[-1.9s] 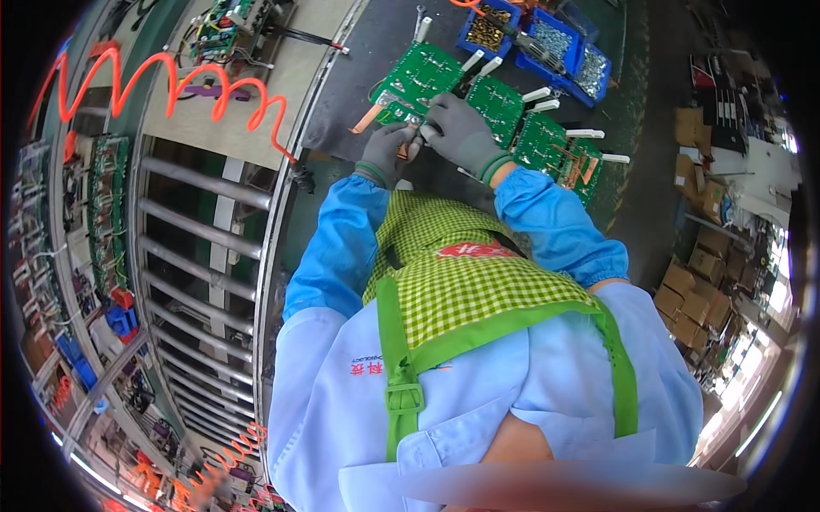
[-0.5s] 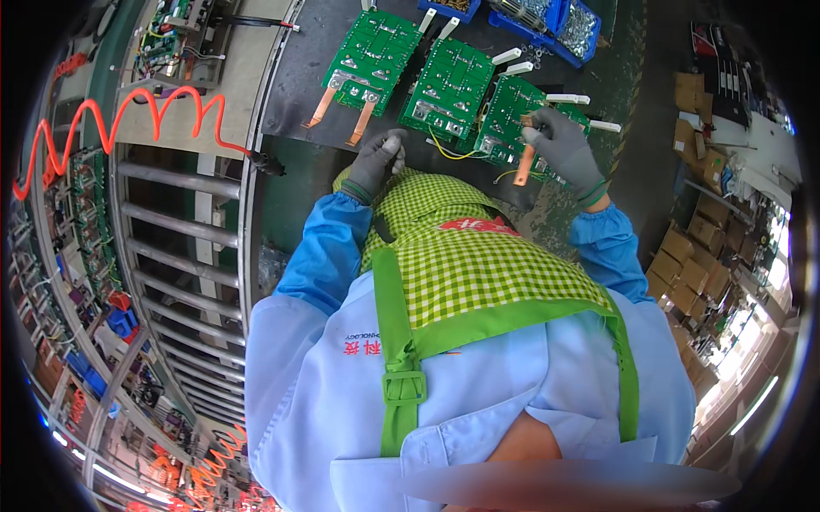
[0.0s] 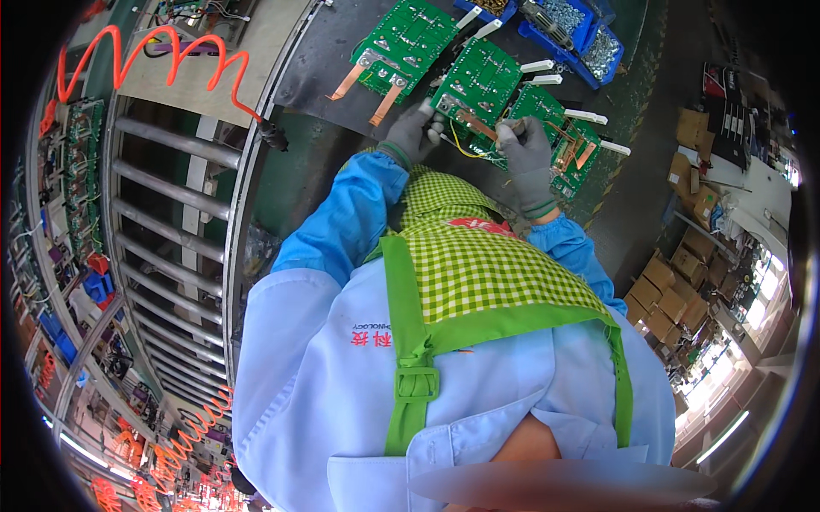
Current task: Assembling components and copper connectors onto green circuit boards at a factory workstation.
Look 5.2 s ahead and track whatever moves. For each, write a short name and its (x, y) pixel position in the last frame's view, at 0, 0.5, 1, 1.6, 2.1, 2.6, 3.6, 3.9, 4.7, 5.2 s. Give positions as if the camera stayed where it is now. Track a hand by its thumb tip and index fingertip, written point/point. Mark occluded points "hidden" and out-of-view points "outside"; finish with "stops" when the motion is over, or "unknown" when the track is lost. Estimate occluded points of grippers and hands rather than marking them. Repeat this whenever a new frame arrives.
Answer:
flat copper connector strip: (479, 125) (465, 120) (455, 126) (436, 120) (406, 133) (406, 137) (415, 146) (422, 133) (434, 132) (437, 128)
left hand: (427, 104)/(434, 108) (433, 106)/(440, 112) (431, 113)/(442, 117) (441, 114)/(442, 120) (413, 125)/(417, 128) (412, 127)/(418, 130) (420, 125)/(424, 128) (427, 122)/(431, 126) (440, 115)/(444, 118) (442, 113)/(445, 116)
right hand: (500, 129)/(510, 137) (487, 134)/(496, 138) (464, 144)/(471, 143) (513, 123)/(517, 106) (597, 64)/(600, 56) (585, 51)/(585, 46) (555, 25)/(552, 20) (585, 15)/(583, 8) (448, 103)/(447, 95) (451, 107)/(448, 100)

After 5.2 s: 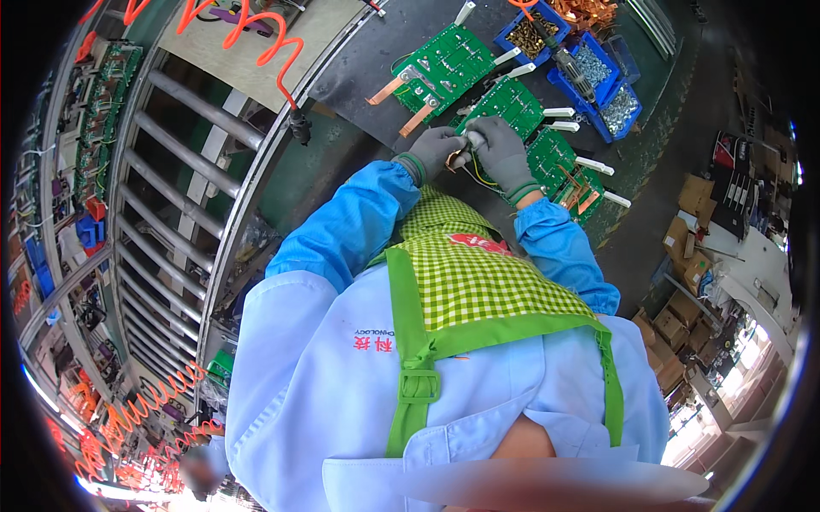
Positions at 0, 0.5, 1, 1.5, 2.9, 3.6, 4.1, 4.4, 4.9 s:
flat copper connector strip: (587, 201) (587, 201) (587, 201) (587, 201) (585, 203) (560, 206) (462, 199) (470, 199) (492, 199)
left hand: (463, 140)/(465, 144) (463, 148)/(465, 148) (461, 146)/(464, 150) (454, 142)/(459, 140) (431, 189)/(441, 190) (449, 164)/(451, 171) (469, 173)/(478, 169) (471, 160)/(475, 163) (466, 148)/(472, 154)
right hand: (474, 136)/(472, 129) (471, 142)/(473, 133) (469, 143)/(471, 133) (460, 138)/(467, 128) (586, 209)/(591, 202) (554, 227)/(559, 220) (470, 203)/(473, 192) (470, 212)/(469, 207) (496, 221)/(499, 214)

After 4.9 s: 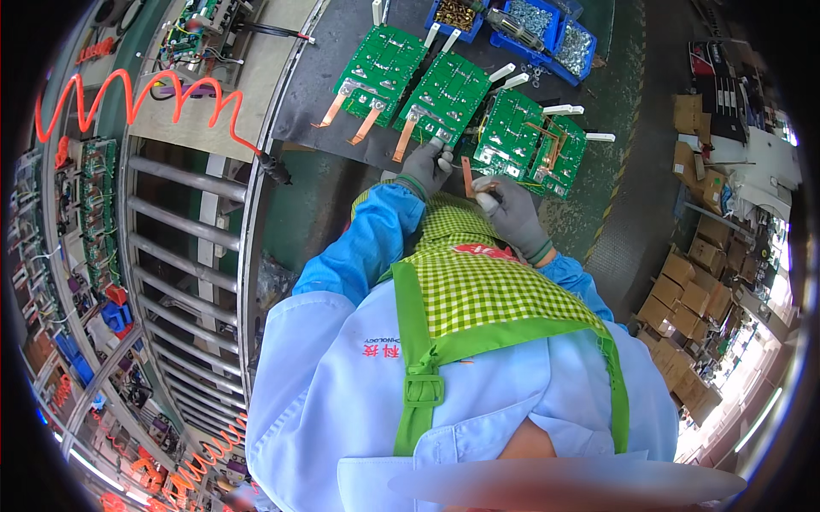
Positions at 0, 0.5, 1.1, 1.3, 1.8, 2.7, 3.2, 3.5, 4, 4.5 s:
flat copper connector strip: (468, 178) (448, 153) (442, 158) (436, 161) (412, 185) (425, 181) (435, 170) (443, 161) stops
left hand: (435, 138)/(443, 142) (436, 145)/(447, 144) (445, 143)/(448, 150) (442, 147)/(444, 152) (420, 158)/(422, 164) (431, 160)/(435, 164) (439, 150)/(443, 157) (444, 146)/(450, 152) (446, 145)/(451, 149) (443, 139)/(449, 147)
right hand: (479, 198)/(480, 191) (456, 178)/(459, 168) (479, 160)/(478, 147) (575, 92)/(576, 82) (584, 55)/(583, 46) (524, 33)/(520, 27) (549, 17)/(550, 14) (467, 124)/(463, 113) (453, 137)/(449, 127) (455, 137)/(452, 128)

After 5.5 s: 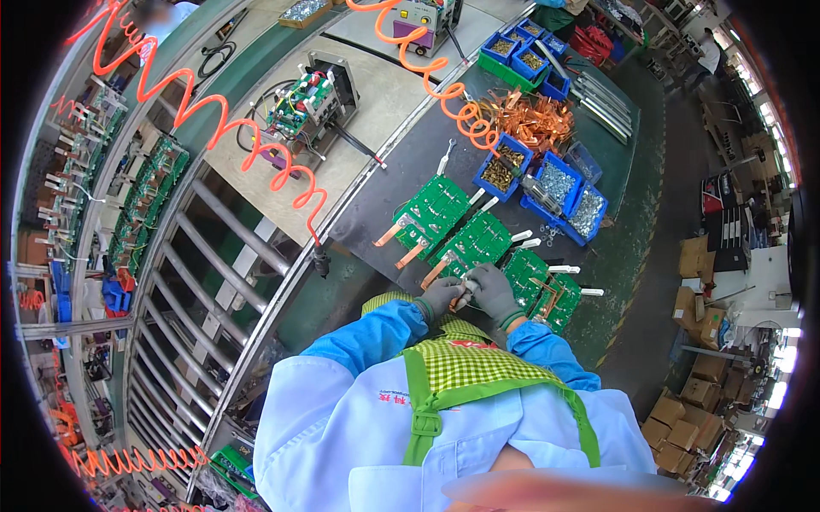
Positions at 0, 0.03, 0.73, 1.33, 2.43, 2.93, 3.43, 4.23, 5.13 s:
flat copper connector strip: hidden hidden hidden hidden (558, 300) (523, 335) (503, 332) (502, 330) (492, 319)
left hand: (461, 287)/(465, 288) (461, 288)/(465, 288) (461, 288)/(465, 291) (460, 291)/(465, 290) (476, 321)/(481, 319) (475, 292)/(479, 289) (478, 292)/(482, 289) (468, 296)/(474, 295) (482, 306)/(492, 301)
right hand: (469, 284)/(468, 278) (468, 284)/(469, 278) (466, 281)/(470, 273) (465, 283)/(474, 277) (569, 286)/(571, 281) (530, 333)/(529, 328) (507, 333)/(505, 335) (507, 328)/(505, 331) (494, 327)/(487, 329)

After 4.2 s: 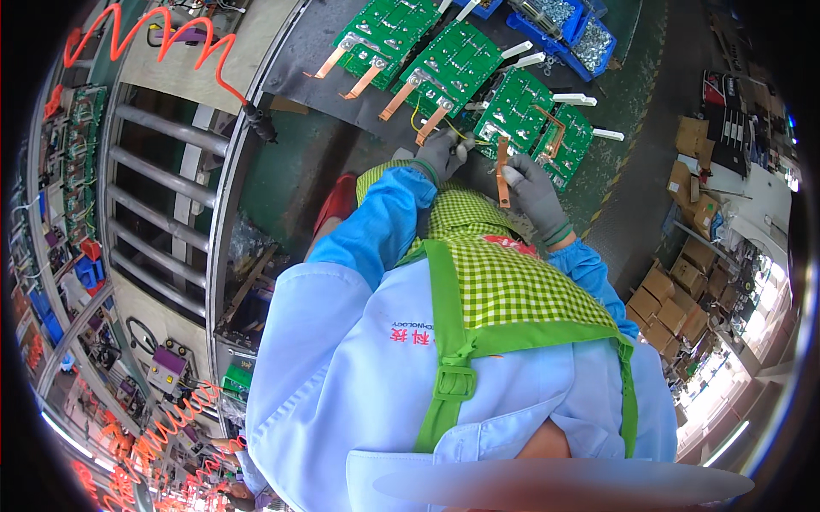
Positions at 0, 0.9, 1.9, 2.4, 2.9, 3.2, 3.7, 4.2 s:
flat copper connector strip: (502, 173) (488, 159) (467, 158) (454, 171) (456, 171) (459, 165) (472, 153) (468, 151)
left hand: (452, 132)/(460, 131) (473, 142)/(484, 137) (472, 141)/(476, 143) (460, 151)/(462, 150) (458, 154)/(460, 155) (465, 151)/(465, 152) (477, 144)/(476, 148) (474, 142)/(472, 146)
right hand: (509, 170)/(506, 174) (491, 168)/(482, 171) (618, 87)/(614, 80) (592, 60)/(593, 54) (558, 23)/(550, 17) (544, 22)/(538, 22) (543, 18)/(538, 11) (596, 36)/(589, 21)

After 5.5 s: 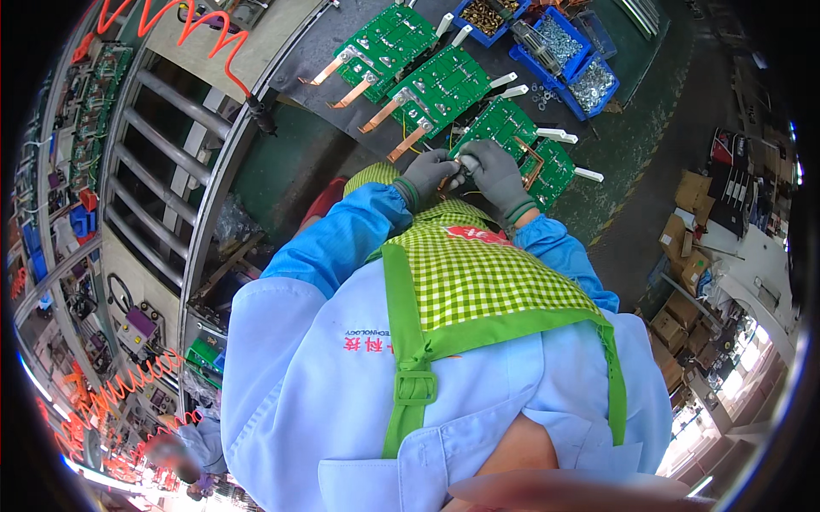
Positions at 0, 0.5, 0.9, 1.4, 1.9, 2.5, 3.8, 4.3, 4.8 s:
left hand: (458, 165)/(460, 166) (456, 169)/(459, 166) (456, 168)/(460, 166) (458, 166)/(463, 163) (456, 168)/(462, 164) (458, 169)/(463, 165) (427, 206)/(430, 191) (464, 192)/(469, 188) (471, 176)/(474, 175)
right hand: (467, 160)/(465, 150) (466, 163)/(467, 155) (465, 162)/(468, 155) (465, 163)/(465, 153) (462, 166)/(468, 153) (464, 161)/(470, 155) (526, 149)/(533, 141) (553, 166)/(554, 161) (539, 162)/(543, 154)

